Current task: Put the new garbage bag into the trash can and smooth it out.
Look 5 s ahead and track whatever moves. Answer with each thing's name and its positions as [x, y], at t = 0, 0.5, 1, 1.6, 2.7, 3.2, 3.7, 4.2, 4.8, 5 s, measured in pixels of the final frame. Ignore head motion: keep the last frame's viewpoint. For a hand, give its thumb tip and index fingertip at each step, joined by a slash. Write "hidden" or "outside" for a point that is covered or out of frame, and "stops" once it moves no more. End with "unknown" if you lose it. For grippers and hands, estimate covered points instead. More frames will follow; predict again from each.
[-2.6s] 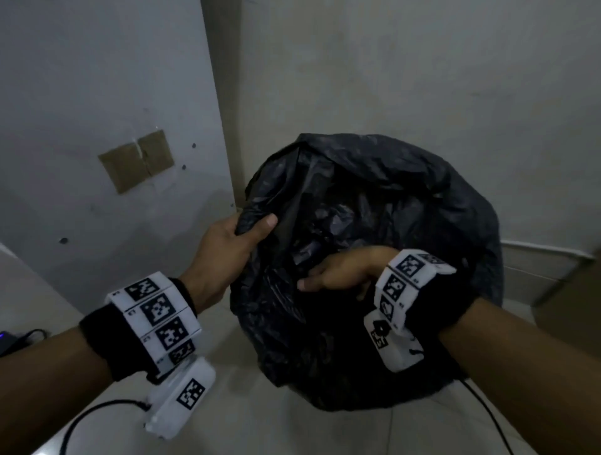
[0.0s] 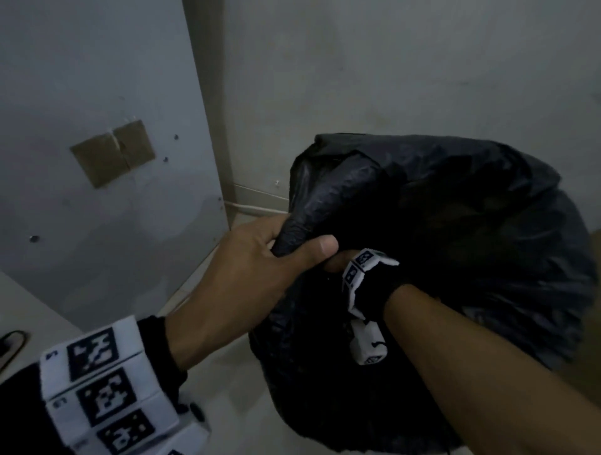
trash can lined with black garbage bag: [423, 286] [367, 266] [399, 269] [422, 273] [289, 231] [284, 221] [289, 218] [281, 223] [277, 217] [275, 218]
left hand: [332, 240]/[329, 247] [292, 216]/[288, 231] [314, 205]/[296, 223] [326, 231]/[328, 246] [224, 184]/[225, 204] [220, 211]/[218, 240] [231, 258]/[272, 252] [233, 263]/[265, 259] [236, 280]/[245, 291] [235, 285]/[243, 289]

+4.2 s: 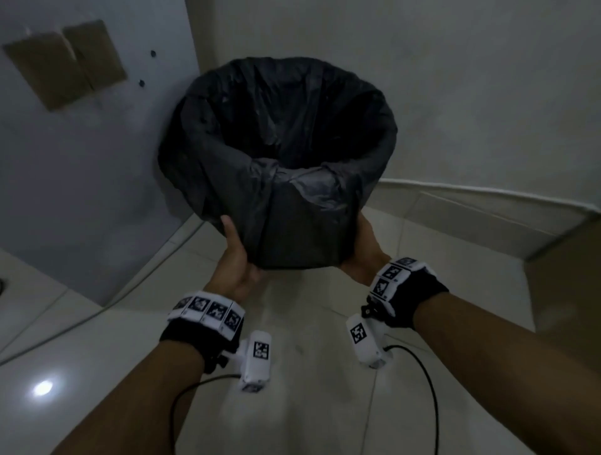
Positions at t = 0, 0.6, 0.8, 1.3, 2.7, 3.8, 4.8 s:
trash can lined with black garbage bag: [282, 169] [276, 163] [275, 165] [276, 162] [278, 163] [257, 153] [253, 160]
left hand: [226, 213]/[262, 211] [229, 233]/[240, 245] [229, 238]/[238, 243] [225, 240]/[233, 244] [291, 219]/[291, 211] [280, 180]/[278, 158] [270, 175]/[254, 156]
right hand: [351, 199]/[320, 204] [335, 247]/[334, 246] [330, 247]/[328, 249] [326, 245]/[324, 249] [369, 170]/[387, 127] [328, 215]/[320, 224] [305, 245]/[308, 247]

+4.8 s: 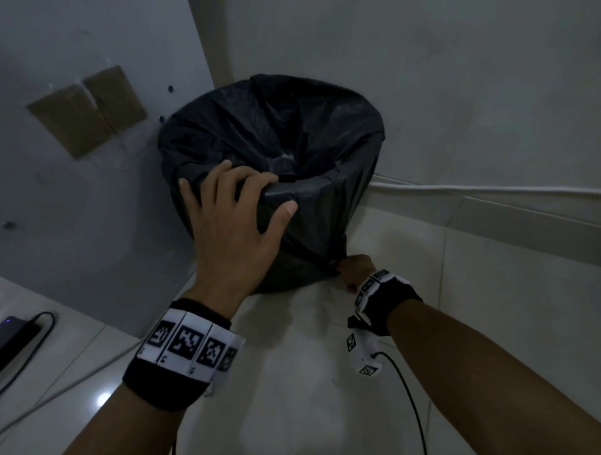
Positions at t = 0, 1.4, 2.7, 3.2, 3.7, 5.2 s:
trash can lined with black garbage bag: [274, 183] [284, 189] [273, 188] [273, 187] [271, 190] [279, 202]
left hand: [291, 203]/[273, 182] [347, 206]/[328, 191] [292, 211]/[267, 187] [281, 212]/[266, 202] [298, 216]/[276, 193] [317, 197]/[289, 193]
right hand: [336, 265]/[340, 267] [401, 153]/[378, 161] [351, 261]/[357, 269] [340, 270]/[345, 268] [372, 218]/[369, 217] [417, 189]/[414, 214]

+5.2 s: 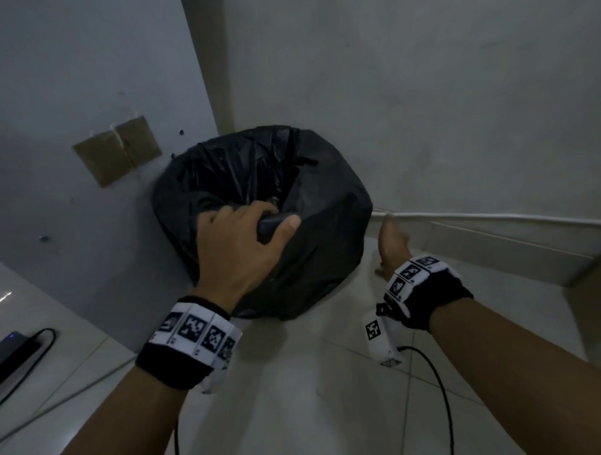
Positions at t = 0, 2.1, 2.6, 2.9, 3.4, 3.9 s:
trash can lined with black garbage bag: [265, 220] [261, 227] [264, 235] [258, 238] [269, 235] [261, 232]
left hand: [294, 216]/[274, 215] [283, 238]/[269, 221] [225, 218]/[176, 197] [216, 199]/[159, 202] [214, 184]/[188, 187] [201, 186]/[184, 185]

